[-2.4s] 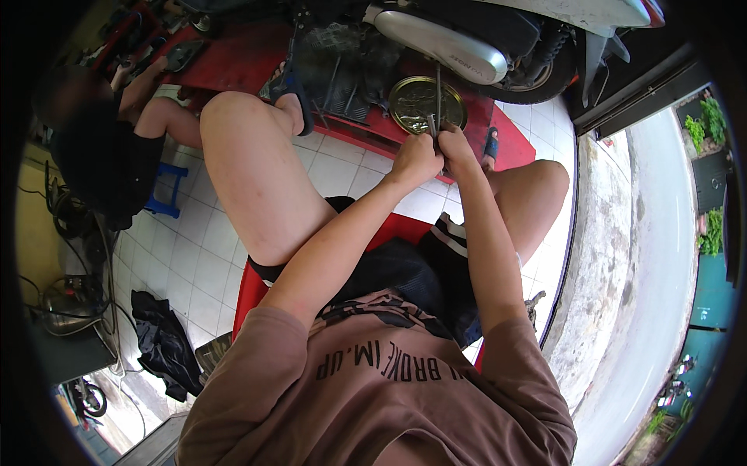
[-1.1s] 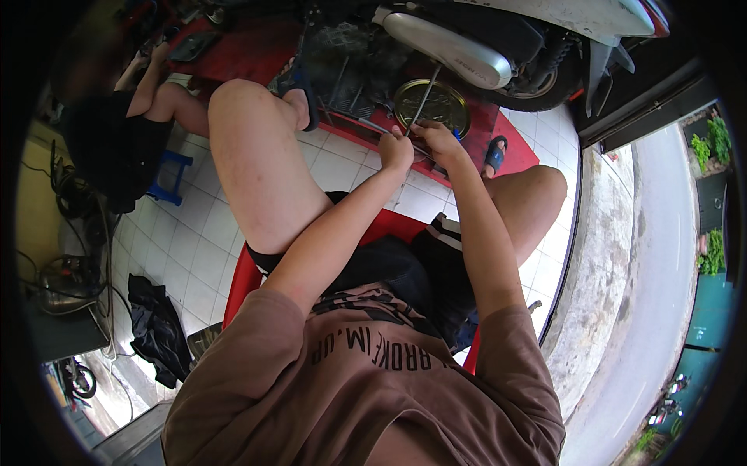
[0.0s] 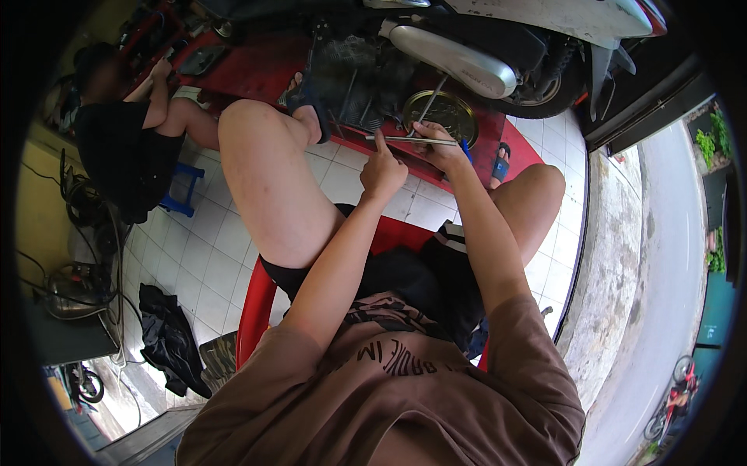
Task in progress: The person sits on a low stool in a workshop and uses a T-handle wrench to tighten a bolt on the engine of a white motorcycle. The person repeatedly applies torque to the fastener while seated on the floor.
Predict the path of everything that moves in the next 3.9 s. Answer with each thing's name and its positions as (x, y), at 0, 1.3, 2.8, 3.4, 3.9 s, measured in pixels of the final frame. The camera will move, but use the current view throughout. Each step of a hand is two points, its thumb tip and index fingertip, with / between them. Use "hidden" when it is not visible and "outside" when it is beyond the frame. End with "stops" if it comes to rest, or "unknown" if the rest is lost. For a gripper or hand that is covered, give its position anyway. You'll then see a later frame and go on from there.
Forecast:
steel T-handle wrench: (420, 120) (416, 118) (432, 110) stops
left hand: (397, 164)/(373, 130) (402, 138)/(385, 113) (436, 146)/(427, 108) (447, 161)/(449, 121) (427, 162)/(405, 147)
right hand: (414, 123)/(413, 130) (418, 115)/(413, 117) (435, 109)/(432, 114) stops

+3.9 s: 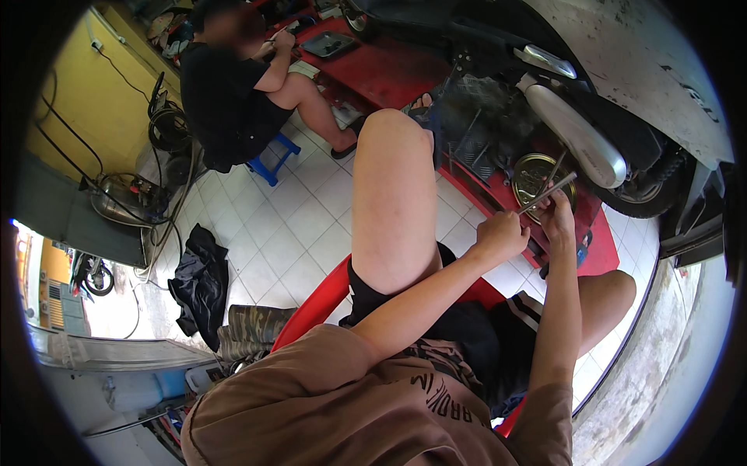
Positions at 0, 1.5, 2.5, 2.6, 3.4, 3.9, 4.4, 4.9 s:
left hand: (527, 232)/(512, 209) (537, 246)/(542, 217) (536, 199)/(523, 162) (535, 203)/(522, 182) (528, 230)/(521, 210) (536, 231)/(528, 195) (546, 237)/(544, 203) (548, 219)/(545, 188)

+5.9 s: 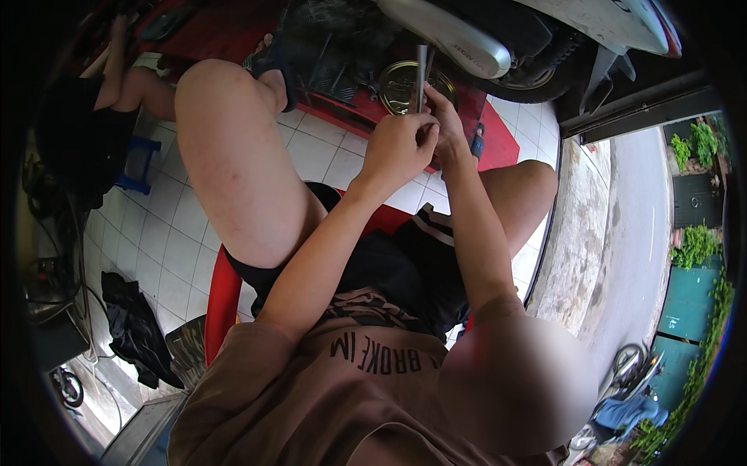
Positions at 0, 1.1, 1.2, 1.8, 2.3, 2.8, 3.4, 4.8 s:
steel T-handle wrench: (421, 89) (364, 129) (360, 134) (363, 128) (363, 132) (367, 133) (403, 127) (399, 90)
left hand: (434, 130)/(432, 128) (410, 116)/(423, 126) (408, 116)/(420, 127) (415, 120)/(423, 137) (415, 122)/(422, 139) (417, 130)/(422, 142) (430, 138)/(429, 143) (402, 127)/(404, 116)
right hand: (425, 85)/(418, 90) (443, 57)/(432, 51) (442, 51)/(434, 45) (441, 48)/(442, 46) (438, 45)/(437, 43) (439, 53)/(435, 55) (417, 100)/(414, 113) (406, 83)/(396, 85)

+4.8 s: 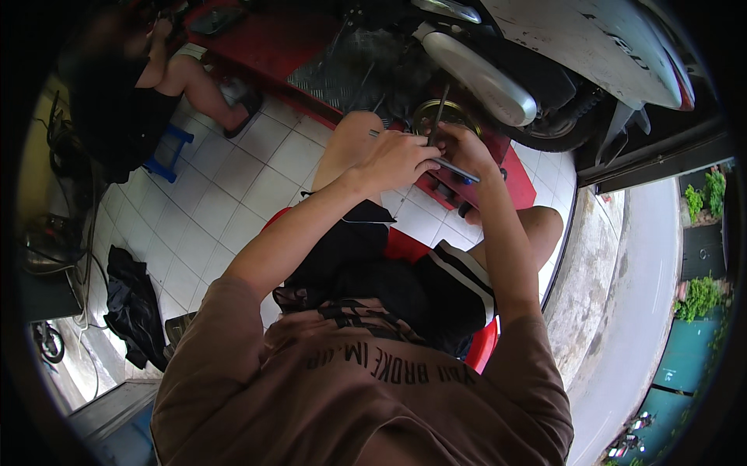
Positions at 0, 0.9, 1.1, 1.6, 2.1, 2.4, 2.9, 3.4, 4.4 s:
steel T-handle wrench: (435, 130) (410, 107) (410, 107) (414, 109) (407, 108) (400, 100) (426, 115) (435, 126) (424, 140)
left hand: (435, 165)/(437, 155) (395, 140)/(406, 132) (396, 139)/(407, 133) (394, 143)/(402, 136) (393, 128)/(398, 117) (391, 117)/(392, 110) (422, 145)/(425, 138) (434, 158)/(437, 153) (420, 174)/(422, 168)
right hand: (442, 124)/(433, 125) (418, 103)/(412, 102) (419, 103)/(413, 102) (418, 106)/(413, 106) (417, 99)/(409, 100) (415, 98)/(404, 100) (425, 116)/(417, 119) (431, 121)/(427, 126) (419, 134)/(414, 141)

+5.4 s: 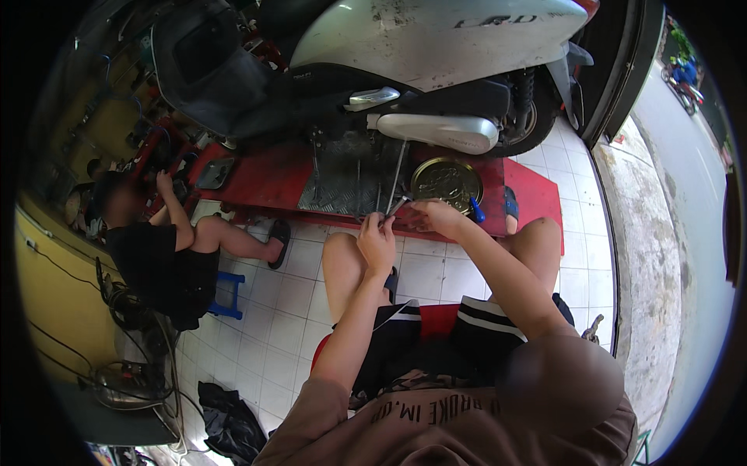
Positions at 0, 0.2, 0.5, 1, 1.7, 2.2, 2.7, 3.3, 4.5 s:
steel T-handle wrench: (391, 196) (379, 193) (381, 182) (386, 190) (390, 199) (392, 205) (395, 207) (393, 200) (391, 190)
blue-handled screwdriver: (476, 209) (476, 209) (476, 209) (476, 209) (476, 209) (466, 199) (459, 201) (430, 231) (430, 231)
left hand: (389, 218)/(381, 222) (374, 212)/(367, 215) (372, 202)/(366, 197) (366, 196)/(385, 195) (370, 204)/(388, 202) (382, 207)/(394, 206) (385, 207)/(396, 206) (377, 199)/(391, 204) (398, 219)/(387, 193)
right hand: (412, 207)/(407, 213) (401, 203)/(394, 208) (400, 202)/(393, 206) (409, 198)/(405, 203) (412, 211)/(411, 221) (465, 202)/(481, 210) (457, 204)/(467, 201) (398, 203)/(391, 207) (387, 201)/(387, 205)

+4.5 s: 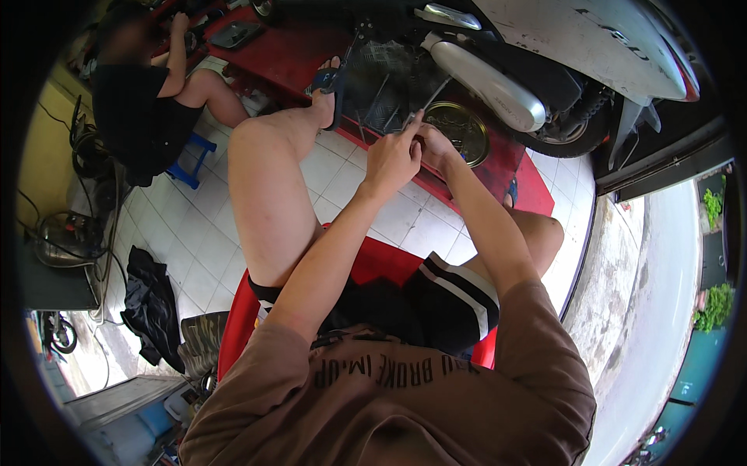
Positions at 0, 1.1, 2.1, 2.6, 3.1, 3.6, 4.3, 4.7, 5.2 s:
left hand: (415, 144)/(419, 112) (431, 157)/(416, 128) (432, 175)/(412, 149) (426, 169)/(414, 151) (421, 163)/(401, 133) (439, 165)/(430, 142) (433, 157)/(417, 128) (437, 153)/(431, 136) (405, 149)/(404, 125)
right hand: (408, 123)/(406, 127) (426, 115)/(420, 116) (430, 117)/(427, 117) (428, 112)/(424, 113) (425, 112)/(422, 113) (429, 112)/(426, 114) (432, 101)/(429, 106) (435, 100)/(436, 108) (429, 109)/(430, 116)

